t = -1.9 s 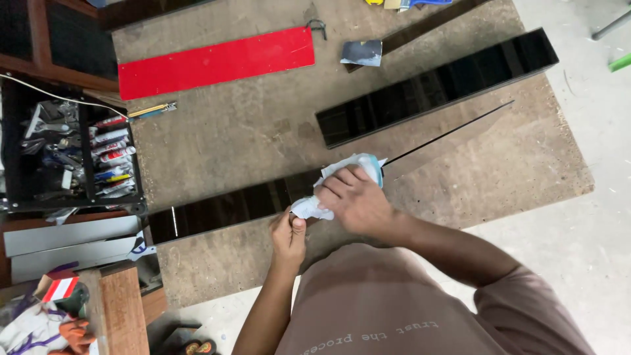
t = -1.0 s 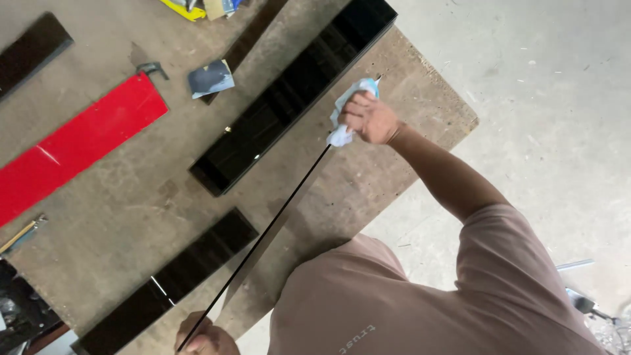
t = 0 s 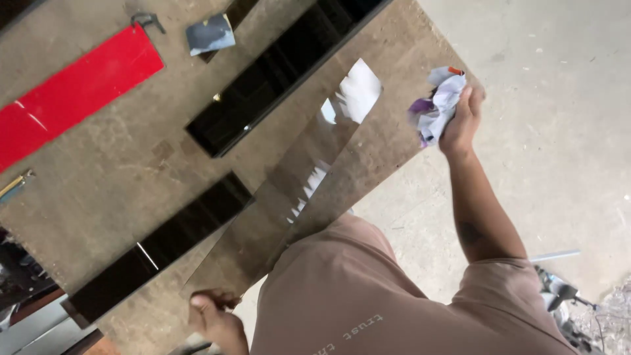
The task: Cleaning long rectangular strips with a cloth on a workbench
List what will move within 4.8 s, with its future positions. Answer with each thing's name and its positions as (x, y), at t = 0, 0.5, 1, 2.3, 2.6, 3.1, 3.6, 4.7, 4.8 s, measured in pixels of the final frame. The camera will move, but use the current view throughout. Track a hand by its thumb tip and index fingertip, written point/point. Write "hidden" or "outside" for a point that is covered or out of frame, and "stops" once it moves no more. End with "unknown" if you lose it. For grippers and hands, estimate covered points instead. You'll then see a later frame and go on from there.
white and purple cloth: (437, 106) (334, 164) (301, 170) (228, 243) (321, 130) (284, 163) (257, 168) (377, 151) (377, 151)
long tinted glass strip: (289, 185) (294, 183) (302, 179) (288, 181) (290, 178) (287, 175) (280, 168) (276, 163) (276, 158)
left hand: (193, 300)/(219, 295) (211, 281)/(236, 280) (223, 272)/(241, 260) (161, 279)/(197, 252) (180, 274)/(212, 260) (182, 263)/(203, 258) (159, 272)/(201, 250) (163, 246)/(185, 238) (163, 246)/(185, 238)
right hand: (471, 91)/(455, 86) (330, 151)/(329, 141) (296, 173)/(300, 162) (231, 263)/(220, 233) (307, 141)/(316, 117) (294, 165)/(290, 144) (256, 196)/(254, 156) (334, 158)/(328, 155) (327, 147)/(320, 146)

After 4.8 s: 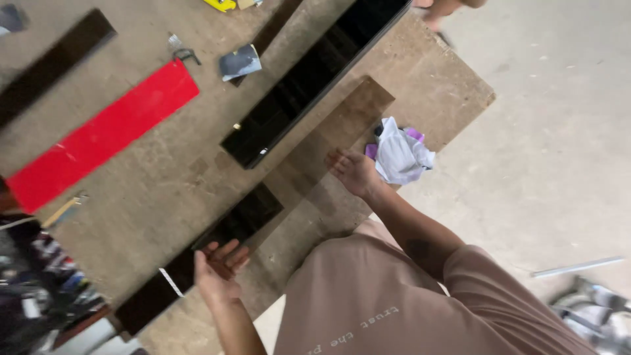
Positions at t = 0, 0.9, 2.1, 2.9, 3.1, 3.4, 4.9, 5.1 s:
long tinted glass strip: (299, 172) (303, 100) (301, 87) stops
long tinted glass strip: (195, 260) (195, 260) (195, 260) (202, 261) (205, 258) (208, 258) (219, 257) (205, 267)
left hand: (201, 256)/(219, 248) (209, 175)/(223, 173) (162, 235)/(143, 229) (107, 323)/(100, 326) (115, 315)/(106, 316) (115, 312)/(102, 310) (132, 311)/(132, 312) (117, 321)/(113, 320)
right hand: (346, 156)/(339, 155) (339, 75)/(340, 69) (339, 173)/(333, 169) (252, 240)/(233, 211) (255, 235)/(231, 212) (251, 226)/(232, 209) (237, 213)/(239, 211) (223, 222)/(228, 223)

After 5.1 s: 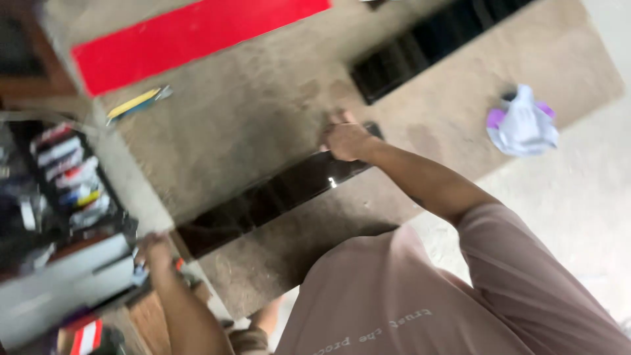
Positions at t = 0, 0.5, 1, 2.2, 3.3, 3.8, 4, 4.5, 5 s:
white and purple cloth: (522, 123) (522, 123) (522, 123) (394, 146) (428, 133) (480, 118) (517, 71) (553, 31) (453, 135)
long tinted glass strip: (273, 195) (324, 166) (424, 139) (426, 130) (445, 133) (500, 107) (479, 106) (461, 104) (461, 111)
left hand: (162, 233)/(155, 232) (182, 213)/(189, 205) (336, 194)/(346, 186) (305, 194)/(333, 182) (362, 204)/(362, 208) (391, 198)/(385, 202) (375, 193)/(372, 200) (370, 183)/(365, 194) (358, 183)/(374, 191)
right hand: (330, 146)/(331, 148) (397, 105)/(403, 110) (449, 76)/(451, 76) (385, 161)/(373, 148) (408, 148)/(408, 137) (464, 147)/(457, 128) (505, 91)/(498, 84) (552, 33)/(547, 34) (464, 126)/(442, 114)

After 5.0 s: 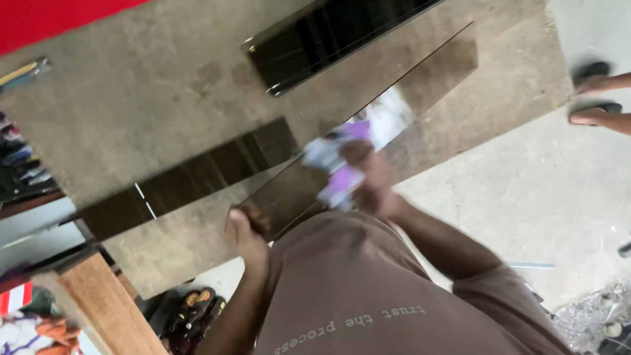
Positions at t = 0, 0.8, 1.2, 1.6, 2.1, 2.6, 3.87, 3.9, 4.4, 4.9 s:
white and purple cloth: (340, 165) (364, 144) (303, 215) (321, 257) (408, 98) (394, 99) (434, 91) (410, 108) (354, 153) (464, 56)
long tinted glass strip: (357, 136) (363, 136) (373, 129) (365, 138) (358, 143) (352, 131) (343, 129) (342, 130) (351, 132) (342, 128)
left hand: (235, 208)/(260, 213) (232, 196)/(256, 204) (243, 206)/(266, 213) (241, 203)/(268, 208) (233, 206)/(256, 215) (222, 193)/(239, 205) (212, 193)/(233, 206) (213, 194)/(234, 206) (232, 197)/(250, 210) (220, 190)/(234, 206)
right hand: (354, 156)/(338, 136) (359, 171)/(357, 162) (303, 239)/(289, 226) (333, 288)/(314, 269) (386, 111)/(408, 84) (376, 122)/(390, 95) (414, 102)/(437, 76) (386, 125)/(409, 94) (361, 161)/(347, 146) (451, 71)/(448, 55)

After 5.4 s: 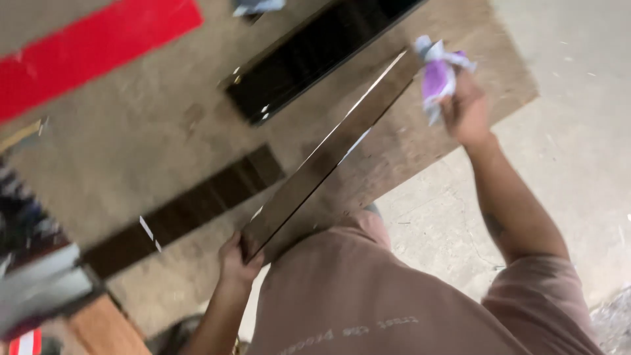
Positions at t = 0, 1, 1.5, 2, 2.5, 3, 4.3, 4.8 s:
white and purple cloth: (439, 76) (353, 149) (355, 134) (366, 149) (296, 216) (369, 136) (288, 208) (414, 107)
long tinted glass strip: (331, 151) (347, 155) (344, 161) (369, 170) (361, 164) (363, 159) (363, 155) (367, 157)
left hand: (241, 230)/(247, 229) (245, 242)/(264, 253) (275, 285)/(272, 232) (277, 243)/(295, 225) (244, 221)/(269, 206) (242, 234)/(282, 222) (231, 229)/(264, 216) (257, 233)/(290, 225)
right hand: (448, 94)/(441, 64) (336, 164)/(339, 164) (347, 148)/(347, 151) (373, 162)/(368, 151) (305, 233)/(282, 218) (365, 139)/(369, 112) (294, 240)/(268, 221) (402, 125)/(405, 95)

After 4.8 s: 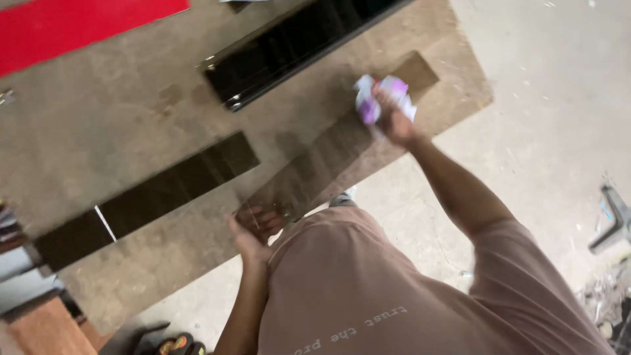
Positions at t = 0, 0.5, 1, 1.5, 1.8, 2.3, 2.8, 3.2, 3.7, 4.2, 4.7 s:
white and purple cloth: (383, 104) (327, 152) (319, 213) (356, 126) stops
long tinted glass strip: (337, 146) (337, 139) (342, 131) (353, 114) (350, 152) (325, 77) (306, 46) (313, 43) (317, 39) (337, 22) (337, 22)
left hand: (226, 215)/(260, 210) (220, 213)/(256, 209) (228, 185)/(246, 187) (276, 180)/(278, 166) (301, 228)/(305, 217) (225, 170)/(212, 123) (150, 71)/(183, 71) (166, 64)/(191, 70) (170, 65)/(180, 69) (37, 201)/(43, 199) (12, 267)/(18, 266)
right hand: (371, 120)/(374, 91) (317, 172)/(318, 146) (336, 218)/(328, 210) (434, 112)/(393, 117) (438, 109)/(398, 106) (400, 29)/(399, 3) (349, 9)/outside (346, 5)/outside (358, 70)/(348, 79) (261, 149)/(252, 143) (225, 187)/(200, 150)

